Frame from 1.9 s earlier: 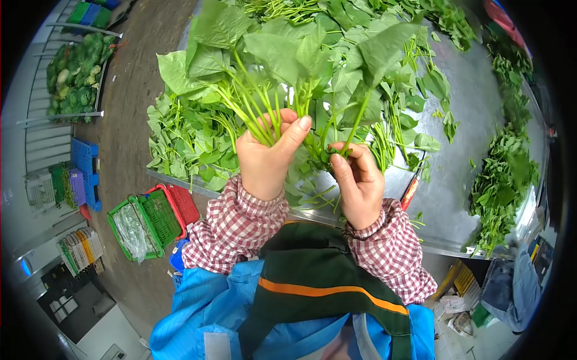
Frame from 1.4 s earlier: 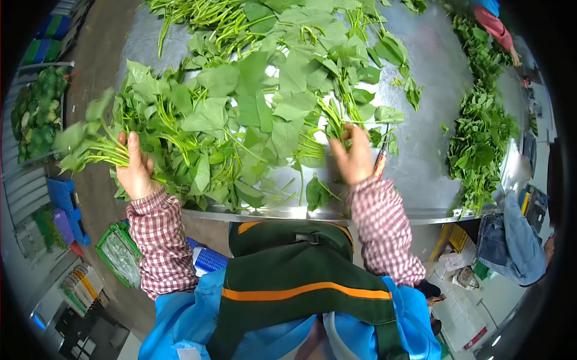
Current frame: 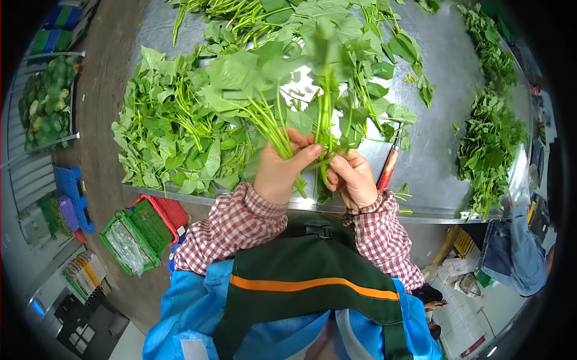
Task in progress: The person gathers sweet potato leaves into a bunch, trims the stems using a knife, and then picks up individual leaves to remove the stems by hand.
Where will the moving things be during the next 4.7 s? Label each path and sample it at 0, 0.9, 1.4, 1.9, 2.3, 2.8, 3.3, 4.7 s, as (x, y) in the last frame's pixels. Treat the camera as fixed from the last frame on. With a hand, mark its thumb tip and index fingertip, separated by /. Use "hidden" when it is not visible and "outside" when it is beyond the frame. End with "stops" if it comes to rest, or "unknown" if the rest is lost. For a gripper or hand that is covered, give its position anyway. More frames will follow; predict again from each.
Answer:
bunch of sweet potato leaves: (254, 110) (233, 117) (220, 107) (292, 95) (267, 78) (271, 110) (209, 101) (168, 137)
left hand: (315, 148)/(303, 138) (286, 130)/(274, 128) (239, 109)/(252, 106) (321, 129)/(322, 130) (257, 104)/(273, 94) (320, 150)/(321, 137) (242, 107)/(248, 100) (209, 128)/(213, 120)
right hand: (333, 156)/(327, 154) (305, 145)/(306, 136) (375, 112)/(381, 106) (339, 149)/(337, 138) (325, 188)/(328, 177) (351, 136)/(342, 129) (327, 171)/(333, 142) (363, 130)/(356, 124)

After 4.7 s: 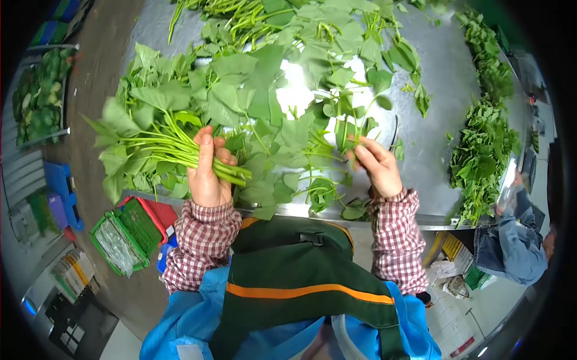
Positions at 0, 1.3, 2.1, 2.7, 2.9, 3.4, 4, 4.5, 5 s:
bunch of sweet potato leaves: (162, 144) (216, 129) (215, 125) (177, 124) (238, 107) (264, 94) (389, 195) (442, 205) (456, 197)
left hand: (205, 136)/(209, 127) (285, 155)/(283, 148) (267, 144)/(255, 143) (235, 153)/(233, 147) (292, 146)/(289, 140) (309, 161)/(306, 146) (383, 149)/(403, 163) (423, 170)/(417, 159) (391, 108)/(387, 91)
right hand: (361, 142)/(354, 134) (341, 161)/(339, 152) (314, 185)/(307, 183) (329, 133)/(335, 126) (310, 161)/(313, 147) (313, 179)/(338, 132) (407, 203)/(409, 181) (445, 213)/(454, 200) (457, 221)/(468, 211)

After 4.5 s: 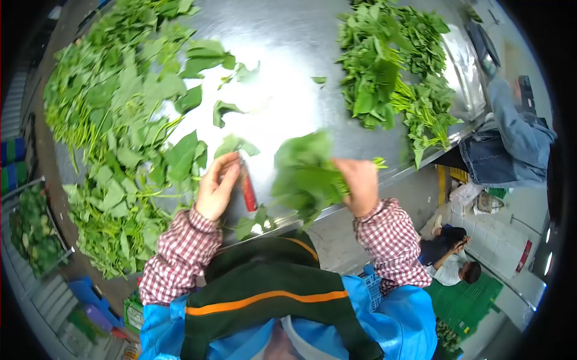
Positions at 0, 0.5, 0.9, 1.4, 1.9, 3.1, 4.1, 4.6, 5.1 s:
bunch of sweet potato leaves: (320, 175) (382, 137) (382, 137) (382, 137) (382, 137) (386, 141) (396, 138) stops
red-handled curved knife: (246, 184) (246, 184) (228, 166) (266, 142) (282, 125) stops
single sweet potato leaf with long stem: hidden hidden hidden hidden hidden hidden hidden (410, 139) (207, 216)
left hand: (236, 167)/(236, 155) (208, 120)/(198, 107) (167, 223)/(162, 213) (205, 248)/(190, 229) (353, 177)/(364, 169) (383, 137)/(390, 130) (391, 127)/(402, 106) (403, 132)/(403, 128) (187, 190)/(188, 183)
right hand: (340, 180)/(337, 158) (397, 166)/(404, 145) (246, 179)/(244, 164) (273, 176)/(277, 165) (390, 165)/(388, 163) (387, 159)/(399, 149) (408, 149)/(414, 143) (439, 157)/(434, 145) (419, 177)/(419, 172)

